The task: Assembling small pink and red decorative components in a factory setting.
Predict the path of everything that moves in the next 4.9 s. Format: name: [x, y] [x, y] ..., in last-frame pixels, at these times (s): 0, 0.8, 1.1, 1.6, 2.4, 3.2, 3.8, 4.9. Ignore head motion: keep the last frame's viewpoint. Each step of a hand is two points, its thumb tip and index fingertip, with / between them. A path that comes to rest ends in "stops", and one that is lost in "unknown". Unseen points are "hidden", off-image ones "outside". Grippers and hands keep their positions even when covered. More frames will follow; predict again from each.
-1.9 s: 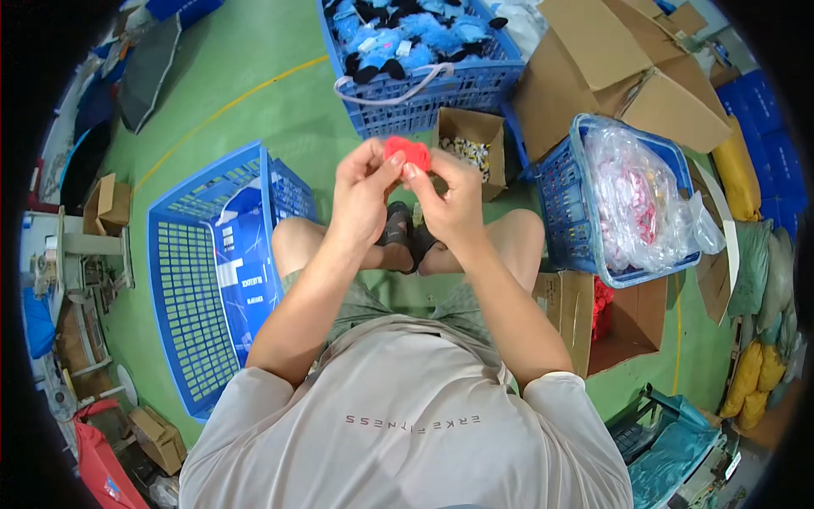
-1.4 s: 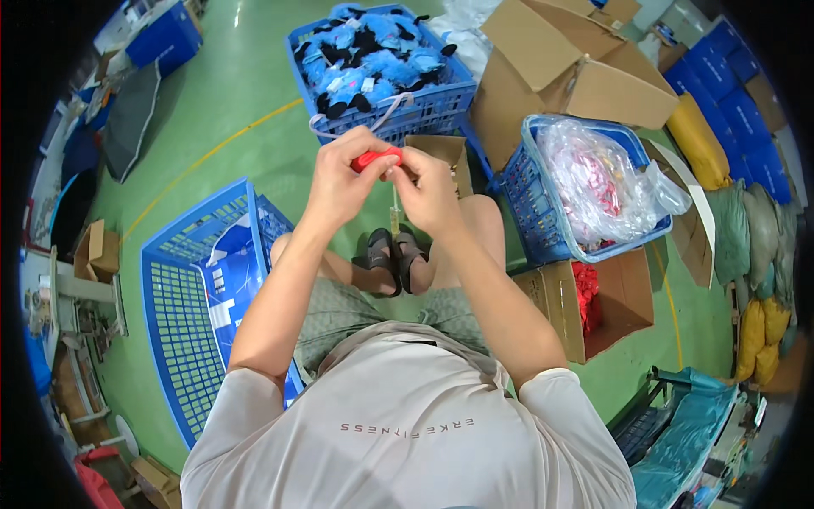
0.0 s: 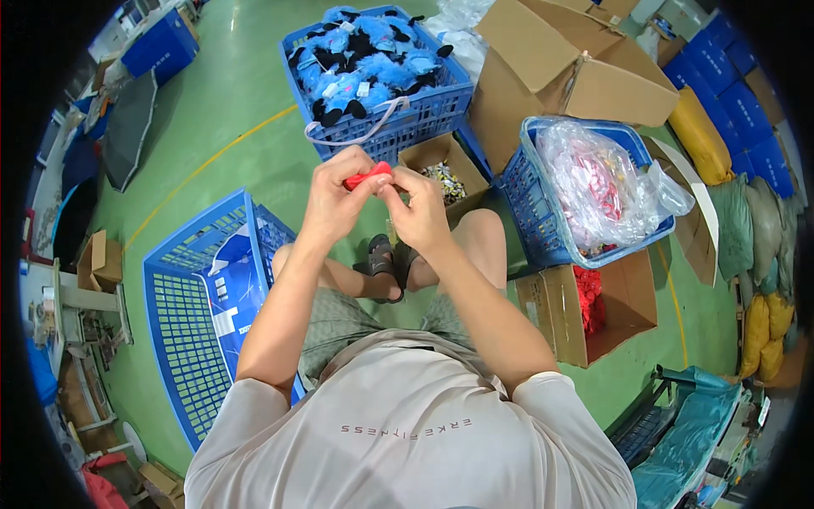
red fabric heart with white lining: [369, 176] [381, 180] [416, 165] [584, 157] hidden hidden hidden hidden
red fabric heart with white lining: hidden hidden hidden hidden hidden [405, 120] [375, 139] [387, 188]
thin metal turning rod: [391, 220] [391, 220] [391, 220] [361, 215] [353, 226] [388, 216] stops
left hand: [379, 177]/[377, 182] [387, 195]/[387, 193] [405, 177]/[402, 176] [329, 179]/[342, 175] [322, 199]/[326, 200] [396, 108]/[403, 100] [370, 127]/[374, 127] [380, 203]/[383, 199]
right hand: [383, 190]/[382, 188] [398, 180]/[400, 175] [412, 179]/[413, 170] [589, 167]/[598, 156] [575, 179]/[574, 176] [413, 119]/[411, 114] [381, 158]/[381, 152] [399, 191]/[400, 181]

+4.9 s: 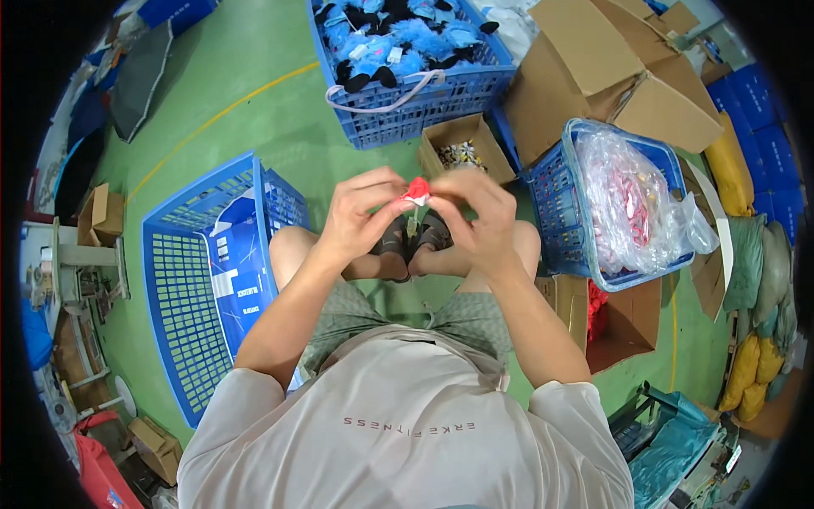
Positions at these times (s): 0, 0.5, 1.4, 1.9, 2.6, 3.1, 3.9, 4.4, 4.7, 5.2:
red fabric heart with white lining: [417, 192] [419, 183] [396, 174] [395, 183] [415, 183] [451, 177] [715, 299] hidden hidden hidden
thin metal turning rod: [415, 216] [415, 216] [415, 216] [415, 216] [415, 216] [415, 216] [387, 208] [424, 223] [413, 215] [421, 213]
left hand: [406, 206]/[411, 202] [420, 189]/[438, 180] [395, 167]/[401, 163] [404, 185]/[409, 178] [411, 191]/[413, 186] [435, 183]/[435, 187] [332, 188]/[342, 185] [383, 179]/[388, 180] [354, 191]/[358, 192] [353, 180]/[359, 178]
right hand: [432, 200]/[435, 190] [410, 200]/[414, 189] [408, 196]/[406, 188] [406, 197]/[401, 182] [440, 208]/[437, 202] [448, 192]/[448, 188] [709, 306]/[712, 309] [626, 192]/[625, 188] [607, 189]/[606, 188] [639, 193]/[637, 186]

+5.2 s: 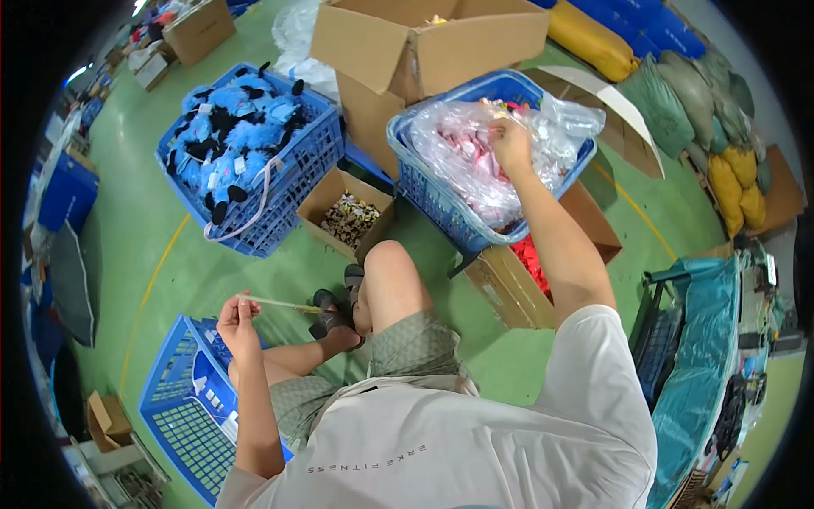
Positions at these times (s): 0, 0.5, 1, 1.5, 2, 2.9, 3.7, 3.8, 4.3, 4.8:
red fabric heart with white lining: hidden hidden hidden [226, 253] [219, 251] [228, 271] [268, 285] [261, 287] [268, 288] [244, 290]
thin metal turning rod: [280, 303] [256, 321] stops
left hand: [244, 299]/[248, 294] [230, 320]/[235, 315] [241, 316]/[246, 311] [221, 260]/[218, 247] [217, 280]/[213, 265] [222, 277]/[222, 277] [267, 291]/[265, 283] [256, 296]/[258, 287] [277, 297]/[269, 272] [235, 290]/[240, 286]
right hand: [493, 134]/[488, 129] [490, 166]/[491, 156] [509, 144]/[514, 143] [240, 248]/[238, 240] [219, 266]/[213, 250] [241, 282]/[232, 275] [271, 293]/[268, 278] [265, 298]/[263, 281] [283, 306]/[275, 303] [252, 299]/[251, 293]

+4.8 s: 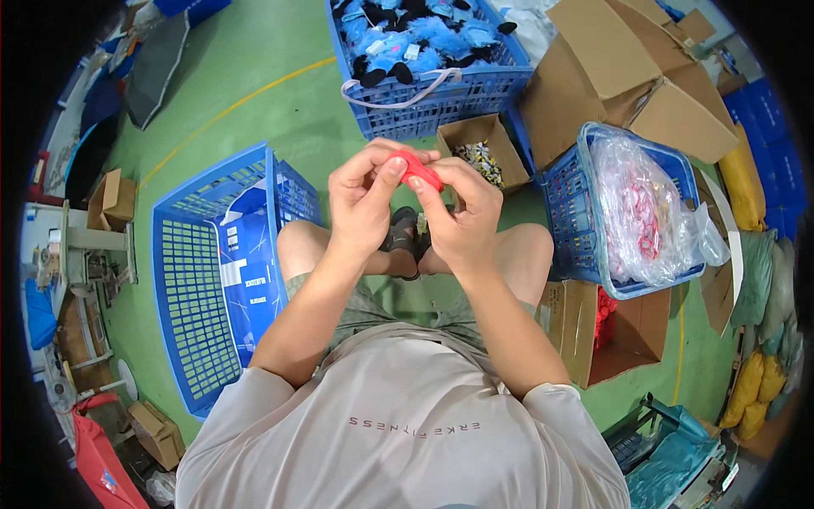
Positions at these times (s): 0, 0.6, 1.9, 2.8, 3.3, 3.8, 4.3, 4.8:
red fabric heart with white lining: [415, 169] [414, 177] [425, 177] [685, 246] hidden hidden hidden hidden
red fabric heart with white lining: hidden hidden hidden hidden hidden hidden [643, 148] [438, 125]
thin metal turning rod: [421, 223] [421, 223] [421, 223] [387, 203] [404, 221] [361, 203] [409, 200] [421, 212]
left hand: [404, 162]/[414, 163] [419, 168]/[431, 162] [430, 196]/[432, 196] [355, 187]/[364, 187] [390, 189]/[394, 190] [367, 207]/[372, 204] [374, 161]/[383, 159] [426, 132]/[425, 91]
right hand: [416, 185]/[420, 179] [417, 191]/[412, 185] [446, 187]/[444, 177] [681, 250]/[691, 244] [684, 252]/[684, 246] [635, 203]/[629, 194] [655, 158]/[651, 148] [467, 120]/[470, 108]

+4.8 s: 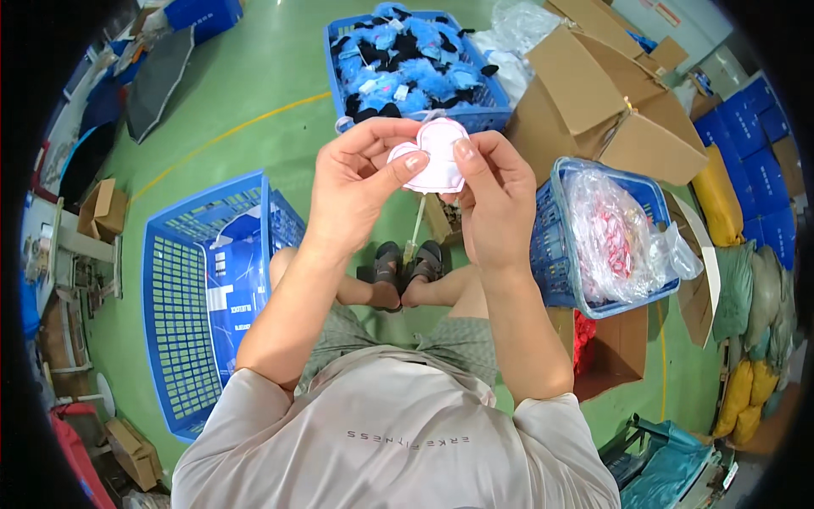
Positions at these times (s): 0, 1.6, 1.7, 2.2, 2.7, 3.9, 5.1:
red fabric heart with white lining: [431, 157] [427, 165] [426, 166] [417, 190] [418, 198] [413, 197] [402, 201]
left hand: [421, 162]/[421, 128] [425, 154]/[428, 151] [425, 156]/[427, 153] [418, 190]/[422, 187] [419, 212]/[422, 210] [411, 195]/[427, 184] [418, 206]/[423, 201]
right hand: [454, 153]/[457, 143] [429, 181]/[431, 176] [426, 183]/[429, 178] [417, 201]/[419, 195] [431, 216]/[434, 206] [410, 207]/[415, 197] [405, 220]/[402, 210]

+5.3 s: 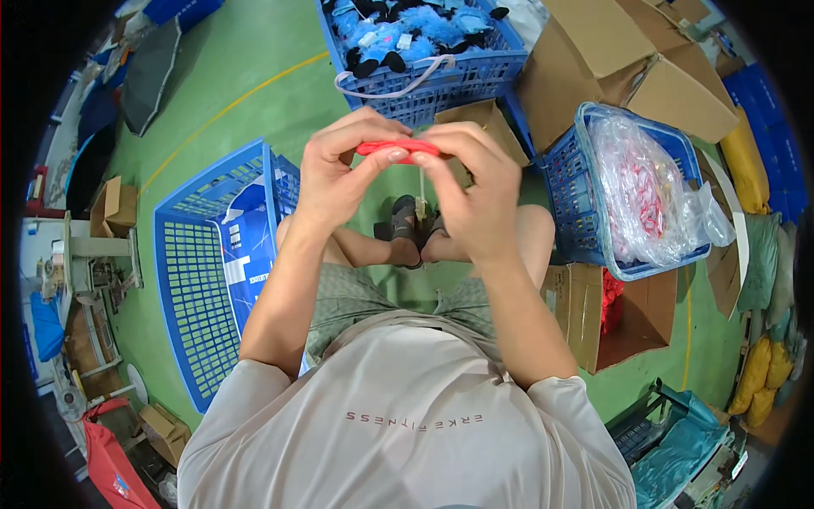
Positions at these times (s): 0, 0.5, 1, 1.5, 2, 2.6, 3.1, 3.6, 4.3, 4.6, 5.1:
red fabric heart with white lining: [398, 149] [417, 157] [451, 148] [458, 146] [741, 287] hidden hidden hidden hidden hidden hidden
red fabric heart with white lining: hidden hidden hidden hidden hidden hidden hidden [663, 162] [449, 103] [461, 82] [434, 132]
left hand: [405, 156]/[411, 148] [416, 168]/[421, 167] [431, 159]/[432, 156] [447, 154]/[443, 160] [441, 316]/[456, 317] [410, 304]/[402, 310] [402, 302]/[398, 307] [454, 269]/[467, 263] [430, 111]/[431, 91] [430, 87]/[431, 73] [416, 132]/[421, 120]
right hand: [423, 166]/[422, 152] [437, 182]/[438, 175] [440, 159]/[442, 151] [455, 154]/[453, 141] [733, 281]/[737, 279] [687, 229]/[687, 226] [634, 176]/[632, 176] [671, 171]/[669, 152] [458, 123]/[460, 101] [457, 102]/[459, 77] [430, 145]/[421, 123]

